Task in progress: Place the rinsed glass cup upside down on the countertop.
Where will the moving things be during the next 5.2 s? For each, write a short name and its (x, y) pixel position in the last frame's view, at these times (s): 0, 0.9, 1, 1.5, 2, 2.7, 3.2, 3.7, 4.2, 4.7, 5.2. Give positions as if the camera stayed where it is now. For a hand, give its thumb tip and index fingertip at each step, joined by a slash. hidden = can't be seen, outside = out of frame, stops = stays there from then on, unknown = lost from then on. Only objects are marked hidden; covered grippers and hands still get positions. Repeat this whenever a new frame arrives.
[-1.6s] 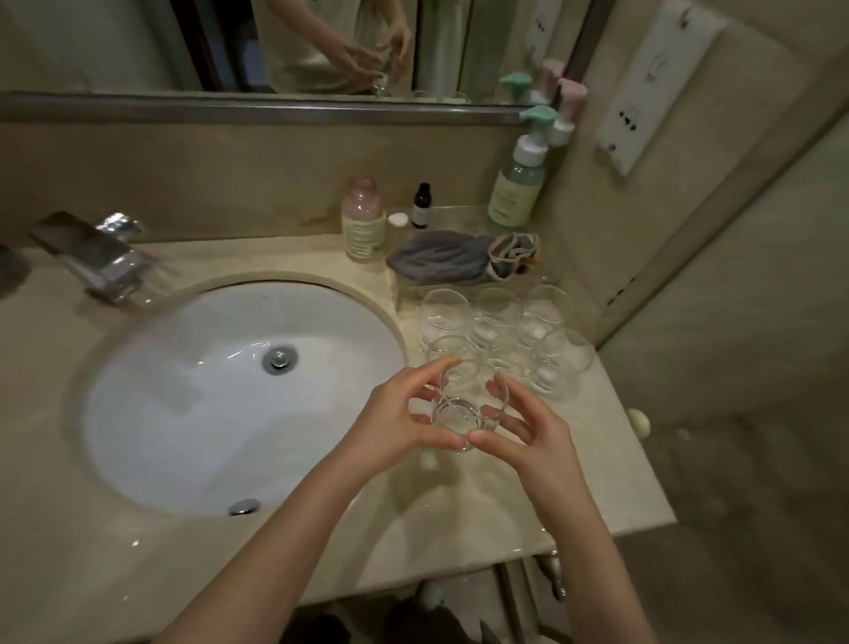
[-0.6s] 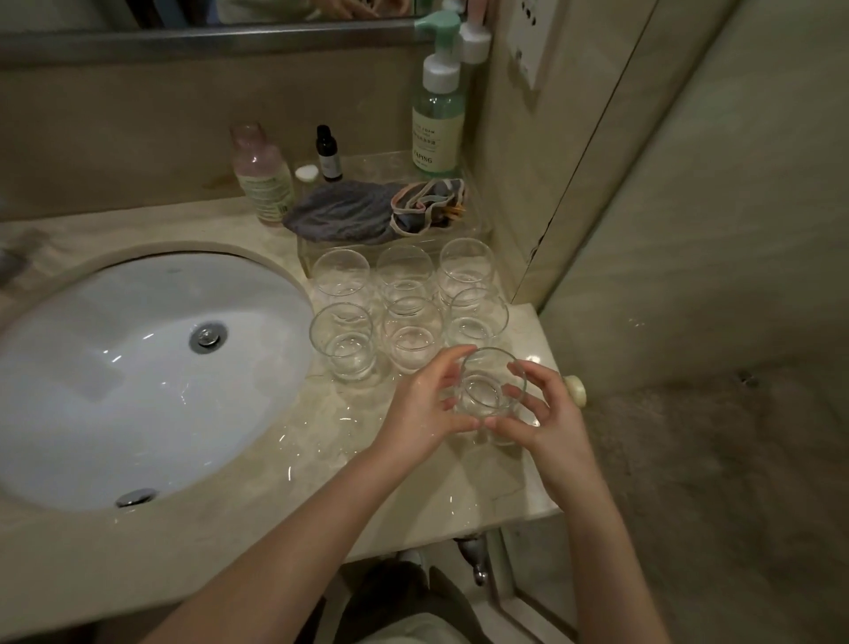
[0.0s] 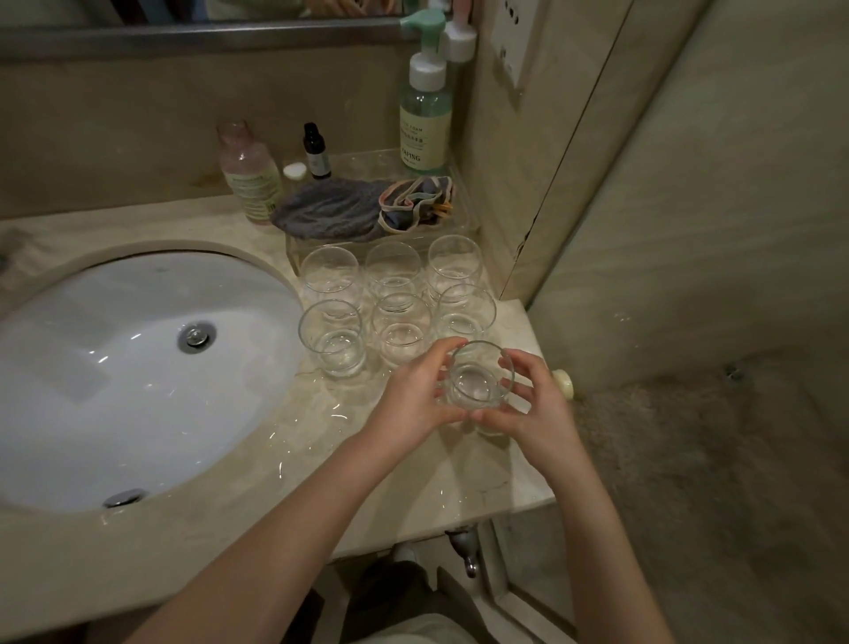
clear glass cup: (478, 378) (423, 395) (423, 395) hidden hidden hidden hidden hidden hidden hidden hidden
clear glass cup: hidden outside outside outside outside outside outside (14, 306) outside (11, 297) (33, 293)
left hand: (477, 418)/(467, 343) (41, 404)/(36, 350) outside outside outside outside outside outside outside (4, 311)/outside (18, 304)/(10, 266)
right hand: (471, 414)/(499, 353) (137, 403)/(133, 345) (41, 409)/(36, 352) outside outside outside outside (33, 313)/(21, 284) (19, 234)/(17, 234) outside outside

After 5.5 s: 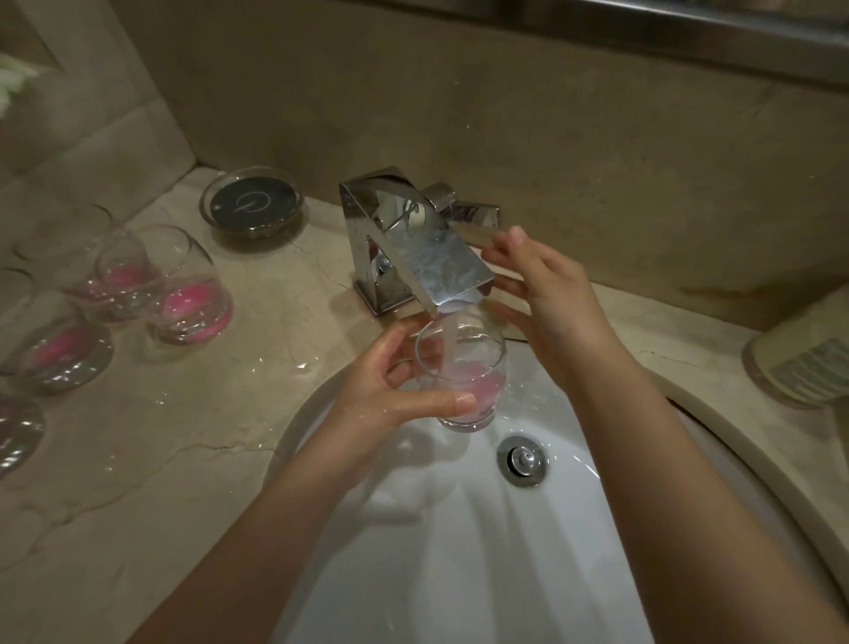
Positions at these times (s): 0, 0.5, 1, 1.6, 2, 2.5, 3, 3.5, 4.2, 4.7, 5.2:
clear glass cup: (462, 372) (470, 388) (471, 381) (473, 379) (466, 379) (464, 377) (460, 382) (464, 386) (459, 384) (459, 377) (447, 401)
left hand: (476, 412)/(454, 320) (468, 418)/(454, 327) (480, 392)/(498, 371) (486, 371)/(502, 380) (472, 368)/(490, 375) (472, 359)/(486, 368) (468, 374)/(485, 372) (476, 377)/(491, 377) (467, 368)/(480, 372) (462, 358)/(455, 330) (464, 350)/(422, 305)
right hand: (507, 231)/(483, 241) (513, 362)/(451, 367) (491, 348)/(472, 347) (488, 352)/(473, 351) (481, 361)/(471, 349) (471, 371)/(472, 345) (488, 354)/(470, 352) (487, 342)/(463, 370) (488, 351)/(464, 368) (485, 346)/(468, 313) (473, 364)/(476, 313)

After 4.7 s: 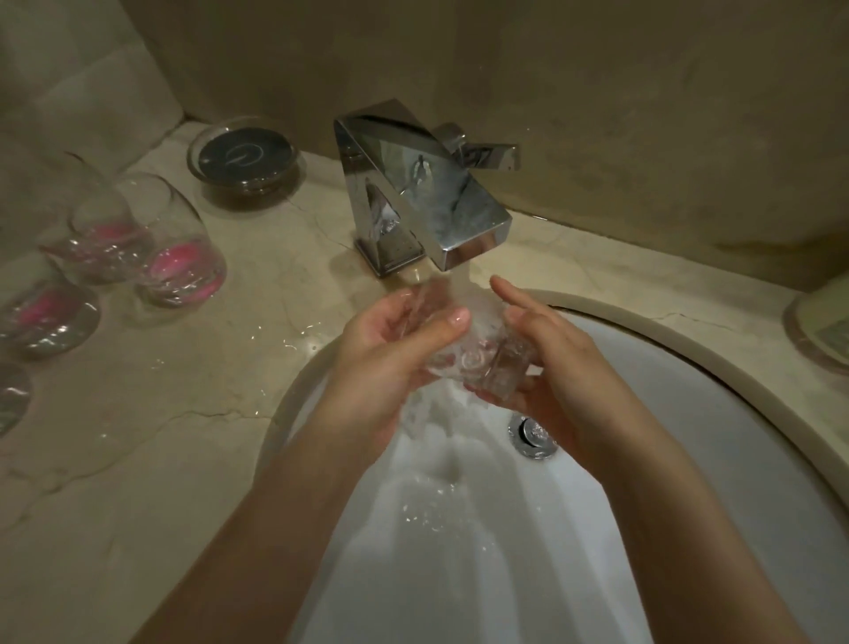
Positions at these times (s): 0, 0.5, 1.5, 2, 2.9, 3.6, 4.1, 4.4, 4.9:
clear glass cup: (471, 339) (460, 361) (461, 364) (455, 359) (455, 359) (459, 361) (458, 355) (456, 365) (474, 356)
left hand: (474, 318)/(465, 289) (476, 307)/(429, 257) (468, 336)/(465, 283) (442, 320)/(450, 269) (443, 326)/(450, 268) (453, 322)/(444, 275) (447, 321)/(439, 272) (455, 321)/(452, 284) (452, 318)/(462, 274)
right hand: (499, 307)/(480, 272) (486, 324)/(489, 268) (485, 325)/(479, 275) (474, 316)/(481, 267) (488, 320)/(483, 263) (488, 323)/(470, 279) (485, 316)/(479, 276) (479, 329)/(466, 290) (508, 323)/(444, 310)

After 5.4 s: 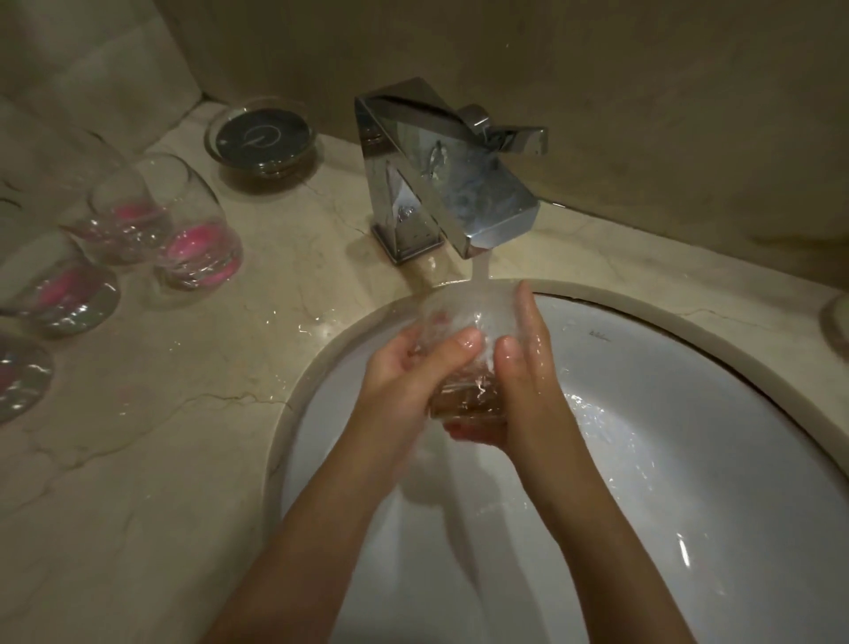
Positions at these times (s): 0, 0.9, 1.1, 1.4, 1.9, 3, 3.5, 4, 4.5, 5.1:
clear glass cup: (470, 352) (469, 376) (467, 382) (475, 400) (496, 533) outside outside outside outside outside
chrome faucet handle: (515, 139) (512, 137) (505, 141) (494, 140) stops
left hand: (487, 347)/(470, 314) (502, 389)/(453, 310) (493, 396)/(454, 318) (515, 418)/(474, 370) (563, 528)/(544, 508) unknown
right hand: (496, 325)/(521, 264) (554, 126)/(540, 128) (551, 142)/(545, 137) (518, 338)/(495, 358) (558, 496)/(537, 521) unknown

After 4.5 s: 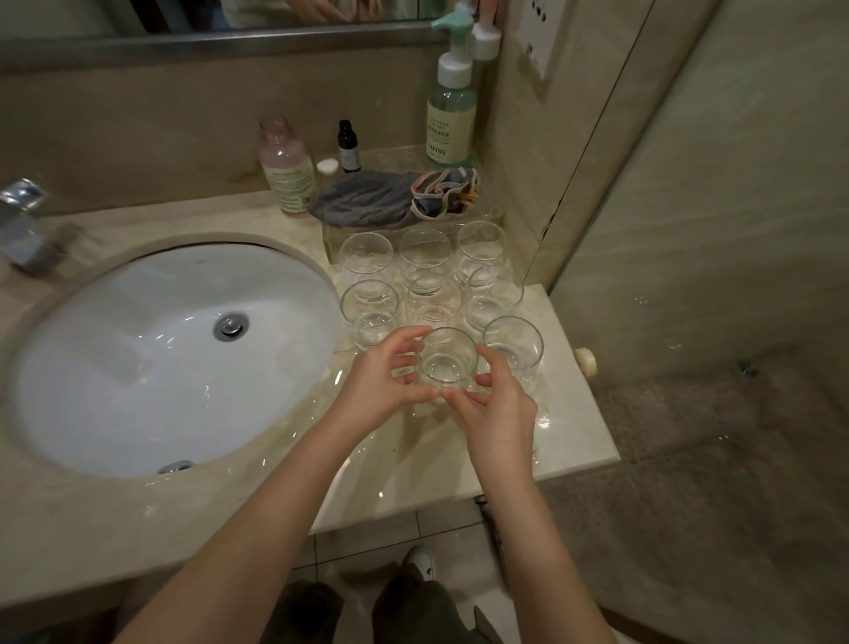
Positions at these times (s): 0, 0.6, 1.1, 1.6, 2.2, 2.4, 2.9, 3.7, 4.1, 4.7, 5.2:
clear glass cup: outside outside outside outside outside outside outside (95, 295) (93, 295) (97, 292) (112, 291)
left hand: (441, 395)/(433, 331) (405, 402)/(397, 351) (112, 425)/(116, 375) outside outside outside outside (78, 304)/(39, 260) (77, 302)/(44, 260) (65, 291)/(56, 258) (82, 292)/(71, 260)
right hand: (444, 388)/(473, 341) (435, 401)/(456, 370) (165, 414)/(179, 369) outside outside outside outside (85, 293)/(88, 268) (91, 250)/(91, 244) (41, 187)/(40, 183) (49, 180)/(45, 179)

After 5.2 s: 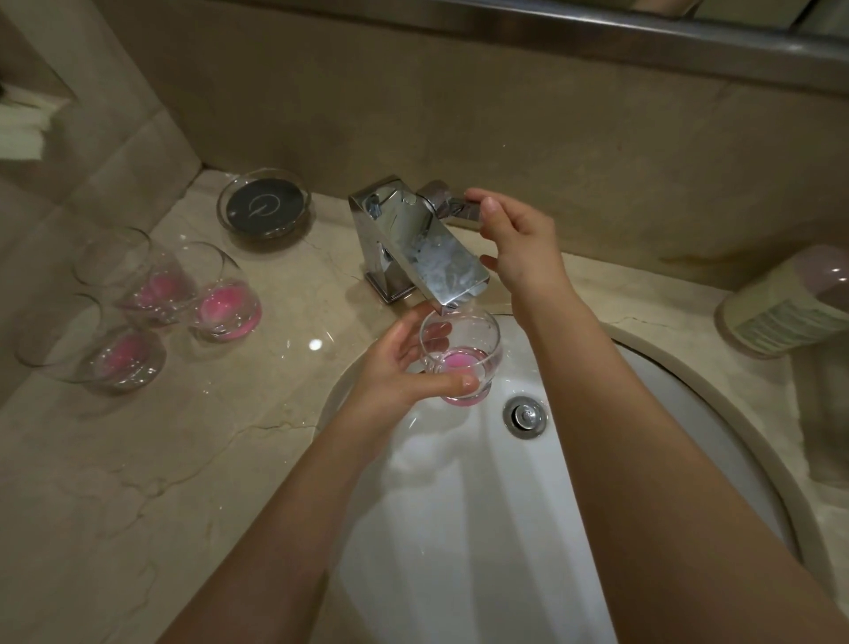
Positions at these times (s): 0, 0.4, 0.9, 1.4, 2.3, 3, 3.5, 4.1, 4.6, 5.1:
clear glass cup: (460, 356) (468, 349) (467, 368) (480, 366) (476, 365) (476, 363) (476, 369) (479, 379) (462, 382) (449, 375)
left hand: (475, 391)/(450, 314) (483, 386)/(465, 302) (473, 398)/(460, 320) (491, 390)/(497, 363) (485, 353)/(500, 355) (486, 360)/(489, 358) (477, 359)/(492, 361) (485, 365)/(495, 364) (483, 335)/(454, 300) (457, 341)/(445, 299)
right hand: (482, 205)/(467, 195) (491, 209)/(476, 206) (497, 325)/(442, 347) (503, 318)/(477, 325) (496, 311)/(474, 332) (483, 339)/(481, 328) (480, 365)/(485, 334) (481, 380)/(497, 349) (487, 353)/(486, 310) (468, 348)/(466, 305)

